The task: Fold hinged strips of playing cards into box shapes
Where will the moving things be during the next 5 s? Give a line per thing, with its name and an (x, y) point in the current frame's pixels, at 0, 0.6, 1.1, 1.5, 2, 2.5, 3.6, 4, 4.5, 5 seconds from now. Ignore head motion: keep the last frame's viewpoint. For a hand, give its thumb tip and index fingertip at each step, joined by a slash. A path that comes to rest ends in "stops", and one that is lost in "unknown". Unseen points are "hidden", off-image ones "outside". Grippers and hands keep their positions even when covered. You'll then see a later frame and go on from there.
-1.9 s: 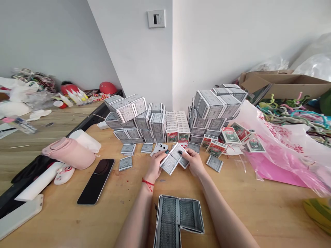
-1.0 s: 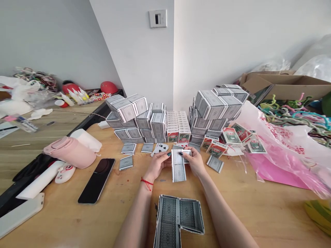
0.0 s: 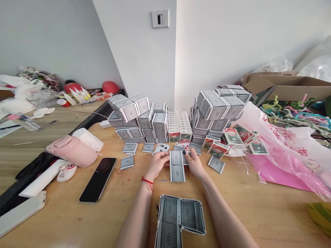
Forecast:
hinged strip of folded playing cards: (177, 166) (175, 164) (178, 165) (177, 165) (174, 163) (175, 165) (174, 166) (167, 160) stops
folded square card piece: (178, 148) (178, 148) (178, 148) (178, 148) (178, 148) (178, 148) (178, 148) (180, 150) (181, 152) (186, 149)
left hand: (172, 157)/(174, 154) (171, 153)/(172, 151) (174, 161)/(176, 155) (174, 159)/(175, 156) (171, 157)/(174, 153) (172, 159)/(175, 155) (173, 154)/(172, 158) (163, 149)/(165, 152) (158, 149)/(160, 154) (161, 149)/(162, 155)
right hand: (185, 152)/(186, 154) (185, 153)/(187, 156) (186, 151)/(188, 153) (185, 152)/(187, 154) (185, 153)/(188, 154) (184, 153)/(185, 154) (184, 153)/(182, 156) (181, 158)/(181, 146) (180, 158)/(184, 145) (183, 153)/(190, 150)

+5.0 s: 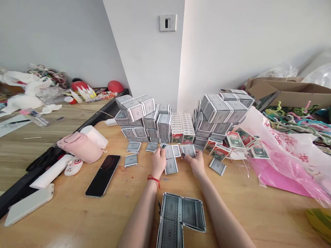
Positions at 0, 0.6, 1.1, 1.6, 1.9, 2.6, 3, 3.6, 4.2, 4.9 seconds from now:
folded square card piece: (188, 150) (186, 150) (185, 150) (184, 151) (183, 151) (182, 152) (175, 145) (174, 142) (175, 143) (175, 146)
left hand: (164, 149)/(165, 155) (164, 148)/(165, 154) (165, 148)/(167, 153) (166, 149)/(168, 154) (167, 149)/(169, 153) (173, 151)/(170, 149) (166, 148)/(162, 147) (166, 150)/(164, 148) (168, 152)/(168, 145) (167, 152)/(166, 147)
right hand: (185, 153)/(192, 151) (185, 152)/(185, 151) (184, 152)/(184, 152) (183, 153)/(183, 155) (182, 153)/(183, 156) (183, 152)/(184, 155) (180, 155)/(181, 157) (182, 154)/(183, 155) (179, 157)/(179, 153) (181, 157)/(179, 155)

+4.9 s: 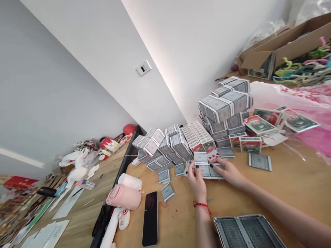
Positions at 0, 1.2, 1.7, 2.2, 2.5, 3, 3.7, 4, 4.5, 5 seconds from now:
hinged strip of folded playing cards: (205, 171) (214, 179) (216, 182) (203, 176) (202, 175) (202, 175) (202, 180) stops
folded square card piece: (201, 158) (210, 160) (211, 162) (200, 159) (198, 159) (201, 159) (205, 164) stops
red-suit playing card with patterned back: hidden hidden hidden hidden (215, 165) (216, 163) (223, 153) (224, 161) (218, 155) (217, 159)
playing card with patterned back: hidden hidden hidden hidden hidden hidden (223, 155) (225, 166) (237, 195) (237, 195)
left hand: (196, 168)/(194, 162) (205, 170)/(201, 161) (205, 168)/(204, 164) (194, 166)/(191, 162) (192, 166)/(189, 161) (193, 166)/(190, 161) (196, 167)/(194, 164) stops
right hand: (213, 167)/(210, 165) (216, 159)/(211, 151) (213, 165)/(213, 160) (217, 163)/(213, 157) (216, 171)/(212, 157) (215, 168)/(216, 154) (230, 150)/(239, 157) (231, 150)/(241, 161) (223, 154)/(228, 154) (221, 157)/(221, 157)

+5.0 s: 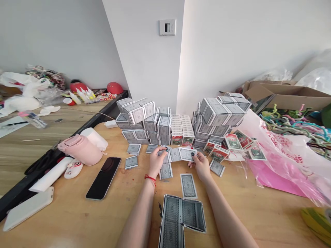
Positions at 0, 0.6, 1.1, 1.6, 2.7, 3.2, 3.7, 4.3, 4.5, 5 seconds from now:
hinged strip of folded playing cards: (166, 165) (166, 167) (166, 167) (165, 168) (167, 169) (170, 169) (170, 170) (170, 169) (172, 169) (191, 155)
folded square card piece: (175, 154) (177, 158) (177, 158) (176, 159) (178, 160) (180, 160) (181, 162) (180, 161) (181, 160) (178, 153)
red-suit playing card with patterned back: (188, 154) (188, 158) (187, 158) (186, 159) (184, 160) (186, 159) (187, 161) (185, 161) hidden hidden
left hand: (166, 152)/(166, 150) (168, 153)/(169, 152) (171, 155)/(170, 152) (171, 156)/(171, 153) (172, 157)/(173, 153) (174, 158)/(174, 154) (174, 159)/(175, 154) (174, 157)/(175, 154) (177, 159)/(176, 154) (170, 154)/(174, 145)
right hand: (192, 154)/(192, 154) (191, 155)/(190, 156) (190, 155)/(190, 157) (189, 155)/(190, 159) (186, 156)/(185, 160) (187, 155)/(184, 155) (188, 158)/(184, 157) (183, 161)/(186, 163) (185, 158)/(187, 160) (206, 154)/(202, 158)

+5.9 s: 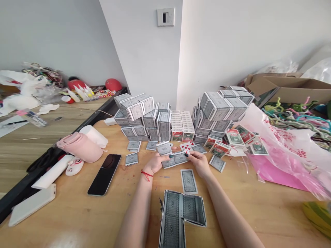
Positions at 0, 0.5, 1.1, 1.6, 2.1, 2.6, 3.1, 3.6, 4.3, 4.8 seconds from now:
left hand: (172, 156)/(174, 150) (175, 156)/(175, 149) (176, 154)/(176, 150) (179, 154)/(178, 151) (178, 154)/(177, 150) (179, 154)/(177, 151) (179, 154)/(178, 152) (180, 156)/(178, 149) (180, 154)/(178, 149) (168, 149)/(170, 146)
right hand: (188, 155)/(187, 155) (188, 154)/(184, 152) (188, 155)/(187, 153) (188, 153)/(189, 155) (195, 149)/(190, 149) (189, 153)/(182, 149) (187, 152)/(183, 155) (188, 153)/(190, 166) (188, 153)/(194, 165) (189, 153)/(187, 150)

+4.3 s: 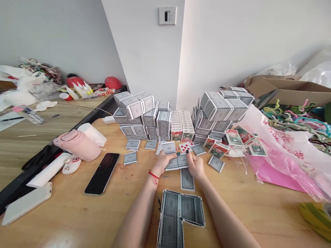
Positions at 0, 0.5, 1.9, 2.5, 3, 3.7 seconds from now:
hinged strip of folded playing cards: (176, 161) (173, 156) (168, 147) stops
folded square card piece: (169, 148) (163, 145) (156, 146) stops
hearts playing card: (185, 147) (185, 147) (186, 152) (186, 153) (187, 156) (188, 157)
left hand: (179, 154)/(177, 149) (167, 149)/(170, 146) (160, 146)/(152, 144) stops
right hand: (187, 153)/(193, 165) (188, 152)/(186, 150) (190, 152)/(190, 152) (188, 153)/(192, 155) (189, 156)/(191, 156) (189, 158)/(191, 160)

